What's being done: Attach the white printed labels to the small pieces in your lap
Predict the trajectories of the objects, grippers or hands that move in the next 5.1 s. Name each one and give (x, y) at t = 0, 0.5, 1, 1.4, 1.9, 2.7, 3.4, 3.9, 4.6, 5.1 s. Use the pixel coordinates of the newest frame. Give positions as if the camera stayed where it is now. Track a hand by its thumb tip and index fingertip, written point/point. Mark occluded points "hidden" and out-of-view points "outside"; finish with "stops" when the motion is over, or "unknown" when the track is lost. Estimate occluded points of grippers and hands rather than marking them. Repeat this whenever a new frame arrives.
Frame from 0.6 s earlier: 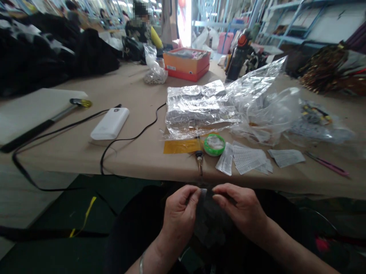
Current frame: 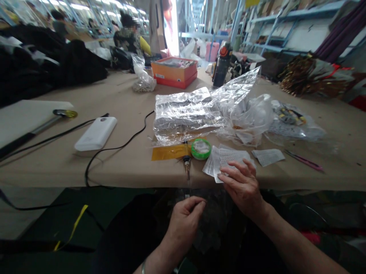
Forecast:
white printed label bundle: (218, 169) (215, 202) (219, 208) (223, 206) (221, 213) (219, 222) (218, 232) (216, 237) (212, 234) (216, 242)
white printed label: hidden (238, 161) (228, 193) (225, 211) hidden hidden hidden hidden hidden hidden
white printed label: hidden hidden hidden hidden (268, 158) (219, 225) hidden hidden hidden hidden
left hand: (206, 201)/(209, 205) (218, 190)/(219, 193) (224, 193)/(227, 193) (229, 196)/(228, 197) (225, 199)/(223, 199) (223, 210)/(218, 205) (221, 211)/(225, 214) (223, 221)/(228, 227) (219, 217)/(223, 224) (224, 227)/(228, 226)
right hand: (224, 181)/(219, 180) (234, 184)/(230, 171) (236, 203)/(230, 203) (230, 221)/(222, 220) (266, 178)/(265, 165) (228, 240)/(217, 237) (227, 216)/(225, 207) (221, 212)/(218, 201) (218, 216)/(212, 203) (225, 229)/(210, 221)

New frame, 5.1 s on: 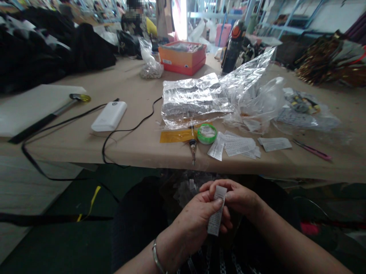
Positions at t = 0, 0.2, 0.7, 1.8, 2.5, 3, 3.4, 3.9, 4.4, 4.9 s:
white printed label bundle: (217, 211) (215, 211) (212, 204) (195, 177) (193, 171) (194, 172) (193, 177) hidden hidden hidden
white printed label bundle: hidden hidden hidden hidden hidden hidden hidden (222, 151) (225, 158) (224, 187)
left hand: (225, 199)/(228, 200) (224, 198)/(226, 201) (221, 193)/(222, 195) (194, 175)/(197, 174) (191, 168)/(194, 171) (192, 169)/(194, 172) (190, 177)/(192, 181) (201, 181)/(203, 183) (222, 163)/(231, 171) (231, 174)/(232, 178)
right hand: (226, 200)/(212, 194) (221, 199)/(212, 194) (217, 193)/(211, 179) (197, 172)/(200, 176) (196, 168)/(196, 171) (198, 171)/(198, 171) (223, 166)/(220, 157) (227, 162)/(223, 162) (232, 167)/(227, 165) (237, 165)/(234, 152)

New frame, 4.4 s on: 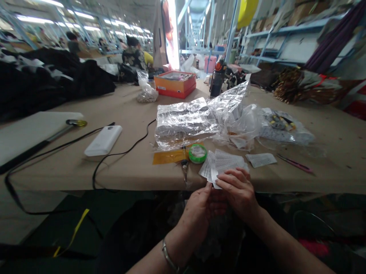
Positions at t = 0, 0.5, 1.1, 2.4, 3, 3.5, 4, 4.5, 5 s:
white printed label bundle: (216, 178) (217, 208) (219, 214) (215, 218) (216, 220) (211, 216) (210, 220) (217, 239) (213, 237)
white printed label: hidden (234, 162) (221, 204) hidden hidden hidden hidden hidden hidden
white printed label: hidden hidden hidden (263, 168) (264, 170) (212, 218) hidden hidden hidden
left hand: (213, 184)/(222, 191) (222, 195)/(224, 198) (224, 201)/(225, 199) (219, 201)/(221, 205) (219, 204)/(221, 208) (217, 204)/(215, 205) (214, 206)/(215, 208) (222, 218)/(228, 226) (221, 219)/(223, 224)
right hand: (222, 187)/(217, 185) (228, 184)/(224, 171) (227, 214)/(222, 216) (268, 178)/(264, 176) (270, 181)/(264, 177) (218, 231)/(210, 231) (217, 239)/(209, 229) (226, 229)/(216, 215) (218, 220)/(210, 201)

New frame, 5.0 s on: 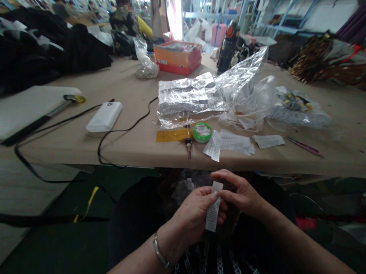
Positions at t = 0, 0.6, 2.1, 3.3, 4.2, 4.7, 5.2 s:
white printed label bundle: (214, 207) (208, 204) (189, 171) hidden hidden hidden hidden
white printed label bundle: hidden hidden hidden (215, 158) (212, 192) (221, 196) (218, 194)
white printed label: hidden hidden hidden hidden (236, 152) (219, 191) hidden
left hand: (223, 192)/(224, 197) (214, 188)/(217, 193) (186, 166)/(189, 169) (204, 177)/(208, 182) (217, 178)/(217, 181) (224, 182)/(225, 182) (221, 181)/(222, 182)
right hand: (220, 193)/(212, 177) (214, 188)/(210, 178) (192, 166)/(192, 169) (222, 170)/(216, 168) (236, 159)/(231, 157) (224, 198)/(218, 204) (256, 160)/(262, 142)

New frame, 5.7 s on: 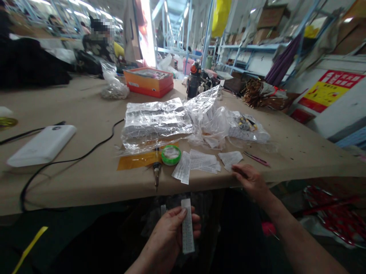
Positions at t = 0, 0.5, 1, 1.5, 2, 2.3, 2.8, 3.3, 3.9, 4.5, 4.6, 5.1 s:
white printed label bundle: (188, 226) (189, 231) (190, 230) (181, 228) (180, 231) (181, 239) (179, 237) (176, 238) (160, 213) (156, 204) (156, 203) (156, 199)
white printed label: (232, 162) (231, 161) (197, 205) (180, 231) hidden hidden hidden hidden hidden hidden hidden hidden
left hand: (191, 210)/(192, 211) (191, 214)/(192, 214) (193, 212)/(196, 212) (183, 212)/(185, 211) (183, 213)/(188, 212) (187, 217)/(191, 222) (185, 216)/(190, 220) (182, 217)/(185, 221) (166, 215)/(171, 216) (152, 200)/(157, 204) (152, 200)/(157, 203) (152, 196)/(156, 198)
right hand: (234, 174)/(230, 168) (233, 169)/(232, 173) (209, 214)/(204, 215) (189, 240)/(180, 241) (186, 247)/(182, 224) (186, 214)/(181, 198) (184, 218)/(177, 207) (182, 213)/(180, 203) (164, 208)/(167, 212) (159, 199)/(161, 202) (159, 198)/(161, 201) (159, 194)/(160, 199)

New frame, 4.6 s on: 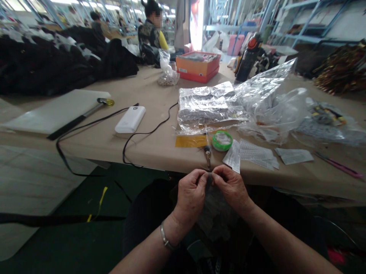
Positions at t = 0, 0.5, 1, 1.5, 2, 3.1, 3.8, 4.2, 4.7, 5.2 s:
white printed label bundle: hidden hidden hidden (236, 157) (238, 162) (236, 200) (242, 203) (241, 203) (236, 205) (239, 206)
white printed label: hidden hidden hidden hidden hidden (258, 159) (241, 204) hidden hidden hidden
white printed label: hidden hidden hidden hidden hidden hidden hidden hidden (295, 157) (313, 177)
left hand: (207, 175)/(210, 179) (207, 172)/(210, 175) (204, 183)/(207, 185) (202, 187)/(205, 188) (224, 194)/(226, 200) (239, 188)/(241, 189) (249, 190)/(249, 192) (246, 191)/(246, 191) (241, 191)/(240, 192) (243, 193)/(243, 194)
right hand: (212, 175)/(213, 179) (212, 172)/(213, 177) (223, 177)/(221, 180) (236, 144)/(234, 143) (244, 171)/(236, 167) (262, 173)/(257, 173) (249, 215)/(243, 218) (247, 217)/(241, 218) (292, 177)/(293, 162) (305, 186)/(299, 182)

